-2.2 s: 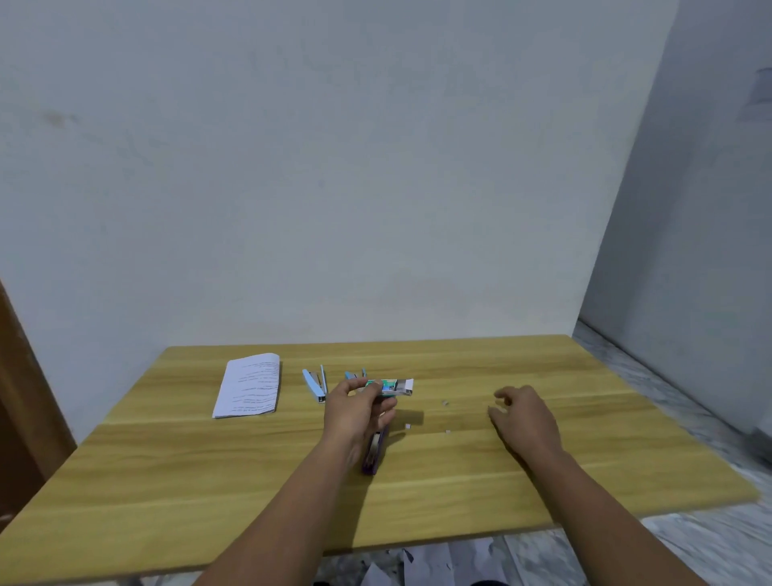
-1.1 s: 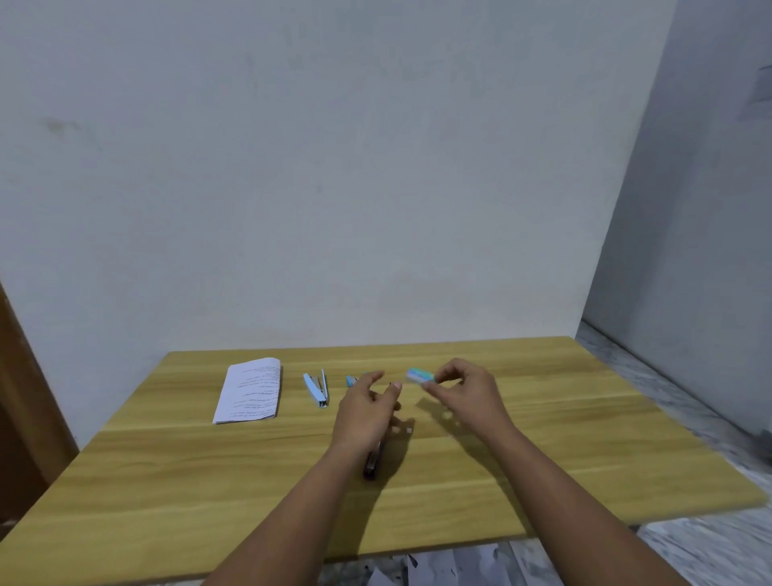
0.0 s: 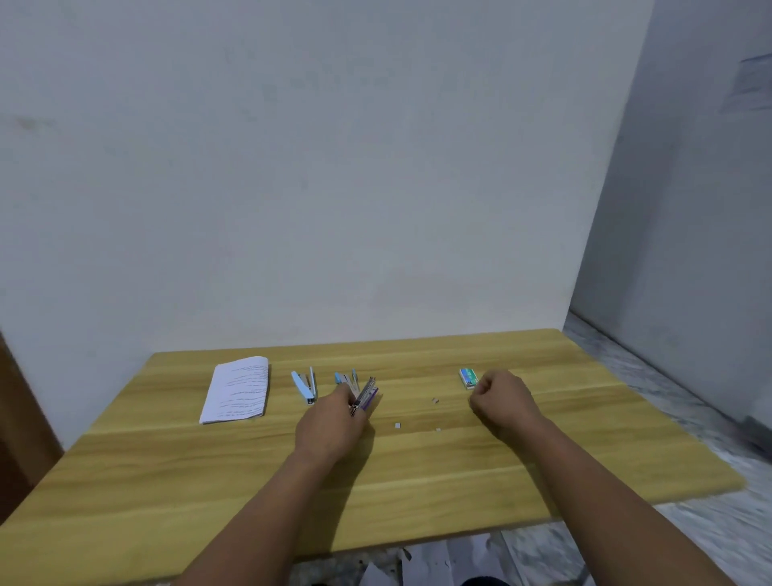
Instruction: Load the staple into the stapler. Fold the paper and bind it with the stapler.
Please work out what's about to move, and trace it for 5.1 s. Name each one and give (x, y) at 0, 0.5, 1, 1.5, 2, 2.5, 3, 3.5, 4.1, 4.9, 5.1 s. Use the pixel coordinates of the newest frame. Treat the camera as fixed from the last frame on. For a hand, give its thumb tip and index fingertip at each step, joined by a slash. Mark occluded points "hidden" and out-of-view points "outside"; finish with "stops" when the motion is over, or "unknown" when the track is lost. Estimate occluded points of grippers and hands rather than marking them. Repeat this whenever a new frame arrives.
purple stapler: (362, 399) (346, 419) (341, 439) (335, 443) (337, 442) (327, 445) (324, 413) (326, 417) (324, 402) (259, 373) (259, 376)
white written paper: (236, 389) (236, 389) (236, 389) (236, 389) (236, 389) (236, 389) (236, 389) (236, 389) (236, 389) (217, 392) (214, 385)
small silver staple strip: hidden (383, 401) (363, 423) (357, 428) hidden hidden hidden hidden hidden hidden hidden
left hand: (357, 404)/(353, 404) (338, 409)/(337, 435) (345, 424)/(341, 444) (347, 424)/(341, 443) (346, 426)/(342, 445) (343, 426)/(336, 451) (298, 410)/(303, 391) (341, 442)/(341, 386) (255, 407)/(259, 395) (202, 396)/(186, 381) (202, 391)/(168, 366)
right hand: (482, 405)/(480, 406) (388, 413)/(388, 403) (366, 427)/(364, 424) (362, 434)/(359, 427) (359, 436)/(353, 430) (368, 426)/(363, 423) (373, 412)/(369, 411) (347, 406)/(347, 402) (306, 386)/(329, 388) (245, 384)/(250, 378) (241, 376)/(246, 372)

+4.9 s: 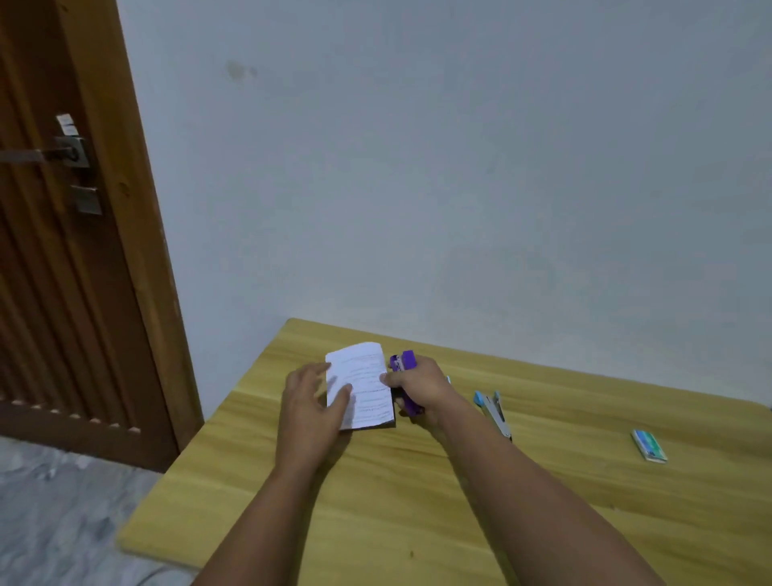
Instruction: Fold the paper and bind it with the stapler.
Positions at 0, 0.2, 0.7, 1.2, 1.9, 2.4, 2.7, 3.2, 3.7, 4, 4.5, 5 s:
purple stapler: (409, 378) (412, 384) (405, 388) (398, 371) (400, 391) (419, 391) (425, 403) (423, 417) (412, 416) (414, 417) (408, 417) (403, 418)
white written paper: (359, 385) (360, 379) (359, 393) (352, 392) (341, 396) (364, 371) (346, 372) (359, 375) (365, 378) (370, 379) (379, 373) (374, 372)
left hand: (347, 388)/(333, 367) (351, 384)/(321, 348) (339, 389)/(342, 375) (327, 383)/(327, 379) (324, 378)/(324, 382) (367, 387)/(326, 352) (348, 386)/(348, 367) (365, 392)/(359, 368) (373, 397)/(367, 372) (376, 402)/(375, 374) (374, 394)/(377, 393) (368, 391)/(370, 392)
right hand: (385, 382)/(391, 377) (386, 375)/(389, 370) (380, 391)/(376, 375) (379, 384)/(385, 386) (366, 386)/(369, 383) (390, 376)/(392, 373) (410, 357)/(403, 384) (394, 400)/(407, 399) (401, 379)/(391, 410) (398, 381)/(390, 410) (392, 379)/(383, 394) (385, 381)/(381, 407)

